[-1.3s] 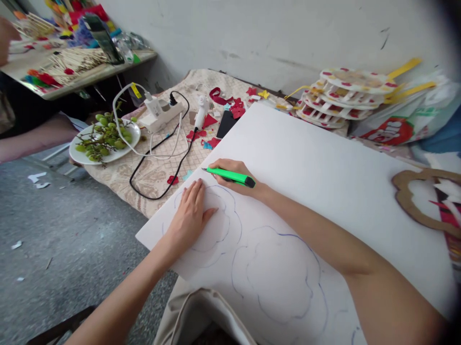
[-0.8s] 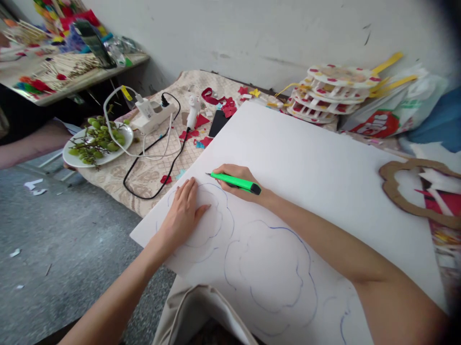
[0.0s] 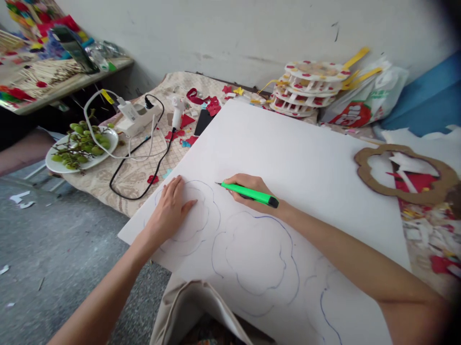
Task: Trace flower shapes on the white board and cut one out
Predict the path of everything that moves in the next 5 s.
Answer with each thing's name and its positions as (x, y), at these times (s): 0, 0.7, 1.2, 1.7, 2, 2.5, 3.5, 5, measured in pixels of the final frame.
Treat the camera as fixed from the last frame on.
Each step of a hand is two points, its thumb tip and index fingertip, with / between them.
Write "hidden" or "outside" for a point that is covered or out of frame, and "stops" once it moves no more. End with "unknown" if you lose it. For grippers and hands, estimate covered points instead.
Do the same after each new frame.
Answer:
green utility knife: (249, 194) (297, 216) (334, 233) (364, 247) (363, 245) (363, 247) outside (447, 288)
left hand: (194, 200)/(186, 181) (194, 199)/(186, 181) (194, 199)/(187, 181) (193, 198)/(187, 180) (249, 230)/(245, 196) (300, 293)/(302, 245) unknown
right hand: (234, 192)/(226, 189) (279, 213)/(268, 208) (310, 230)/(299, 222) (336, 242)/(325, 234) (335, 241)/(325, 235) (341, 243)/(328, 237) (420, 287)/(409, 276) outside/(432, 252)

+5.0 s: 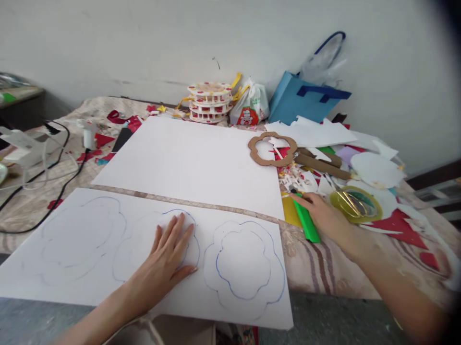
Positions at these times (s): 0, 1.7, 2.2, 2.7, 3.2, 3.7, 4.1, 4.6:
green utility knife: (305, 218) hidden hidden hidden (273, 209) (286, 205) (297, 197) (286, 185)
large blank white board: (198, 163) outside (122, 39) (118, 57) stops
long white board with flower outlines: (119, 249) (128, 232) (133, 230) (133, 230) (133, 230) (131, 232) (125, 233) (123, 236)
yellow paper sheet: (290, 211) (290, 211) (290, 211) (290, 211) (290, 211) (290, 211) (290, 211) (281, 195)
left hand: (193, 261)/(195, 228) (201, 256)/(199, 219) (204, 224)/(200, 221) (201, 236)/(200, 220) (207, 246)/(204, 214) (186, 289)/(204, 251) (183, 279)/(207, 266) (187, 292)/(209, 281)
right hand: (307, 208)/(293, 197) (198, 68)/(204, 81) (177, 92)/(181, 94) (178, 108)/(180, 104) (246, 160)/(247, 162) (290, 211)/(291, 200) (298, 206)/(300, 200) (285, 190)/(291, 186)

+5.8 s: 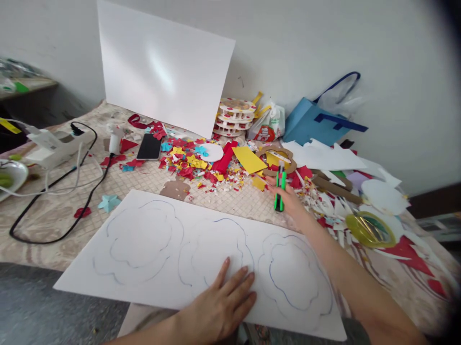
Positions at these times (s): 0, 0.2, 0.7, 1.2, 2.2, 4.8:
green utility knife: (280, 188) (256, 184) (219, 173) (247, 176) (285, 193) (287, 162)
left hand: (242, 314)/(257, 299) (247, 318)/(260, 300) (259, 320)/(269, 303) (253, 311)/(263, 275) (216, 167)/(214, 162) (199, 213)/(201, 205)
right hand: (267, 191)/(261, 185) (244, 190)/(238, 184) (210, 179)/(206, 175) (238, 181)/(233, 176) (276, 193)/(271, 191) (278, 172)/(277, 169)

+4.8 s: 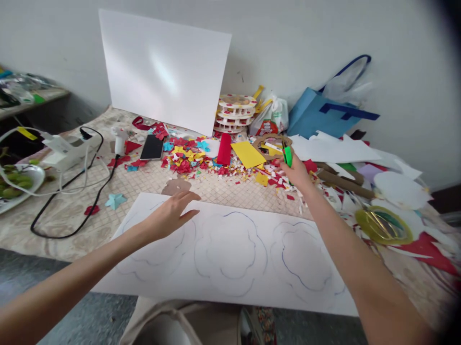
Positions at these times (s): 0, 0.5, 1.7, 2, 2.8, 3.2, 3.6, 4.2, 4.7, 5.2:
green utility knife: (287, 154) (322, 214) (335, 216) (319, 244) (298, 254) (279, 262) (288, 267) (306, 269) (292, 234) (276, 221)
long white board with flower outlines: (194, 246) (193, 245) (195, 221) stops
left hand: (198, 208)/(201, 201) (192, 259)/(202, 241) (203, 267)/(225, 250) (227, 268)/(240, 253) (268, 259)/(274, 246) (289, 253)/(275, 255) (285, 238)/(273, 250) (292, 252)/(282, 255) (244, 234)/(250, 218) (245, 237)/(252, 220)
right hand: (280, 166)/(279, 163) (316, 221)/(319, 222) (329, 219)/(330, 219) (313, 241)/(307, 230) (294, 253)/(289, 235) (280, 266)/(281, 241) (274, 290)/(292, 259) (299, 265)/(302, 247) (279, 227)/(281, 214) (266, 216)/(268, 202)

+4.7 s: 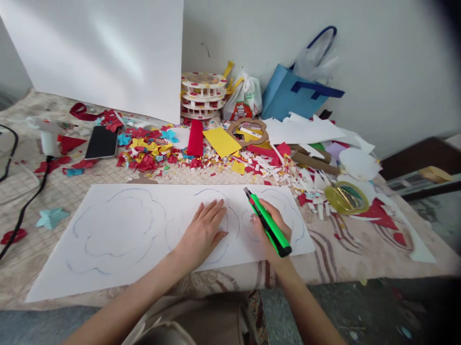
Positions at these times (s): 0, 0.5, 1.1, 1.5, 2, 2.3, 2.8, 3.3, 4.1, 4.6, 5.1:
green utility knife: (269, 223) (252, 212) (250, 210) (247, 211) (246, 213) (247, 215) (247, 220) (249, 235) (260, 297) (269, 337) outside
right hand: (255, 218)/(258, 204) (243, 209)/(244, 193) (242, 208)/(242, 192) (238, 206)/(238, 193) (238, 209)/(238, 196) (239, 212)/(239, 198) (240, 216)/(240, 201) (242, 230)/(240, 213) (251, 281)/(251, 258) (257, 315)/(258, 288) (273, 340)/(268, 311)

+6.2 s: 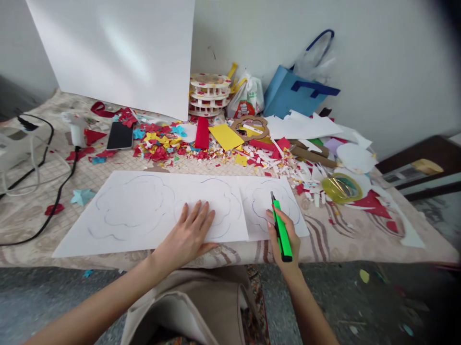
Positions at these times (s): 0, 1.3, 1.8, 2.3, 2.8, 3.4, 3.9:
green utility knife: (282, 230) (281, 233) (281, 233) (308, 234) (315, 238) (308, 229) (307, 229)
long white board with flower outlines: (173, 209) (168, 72) (172, 95) stops
square white board with one flower outline: (269, 206) (272, 209) (272, 209) (270, 208) (256, 212) (253, 206) (253, 207)
left hand: (214, 244)/(213, 214) (191, 115)/(208, 103) (203, 142)/(200, 125) (247, 193)/(241, 184) (240, 207)/(236, 201) (163, 180)/(163, 169) (178, 197)/(177, 187)
right hand: (268, 225)/(275, 210) (269, 226)/(275, 211) (268, 226)/(274, 211) (295, 225)/(302, 213) (301, 230)/(303, 216) (296, 220)/(299, 209) (296, 222)/(298, 210)

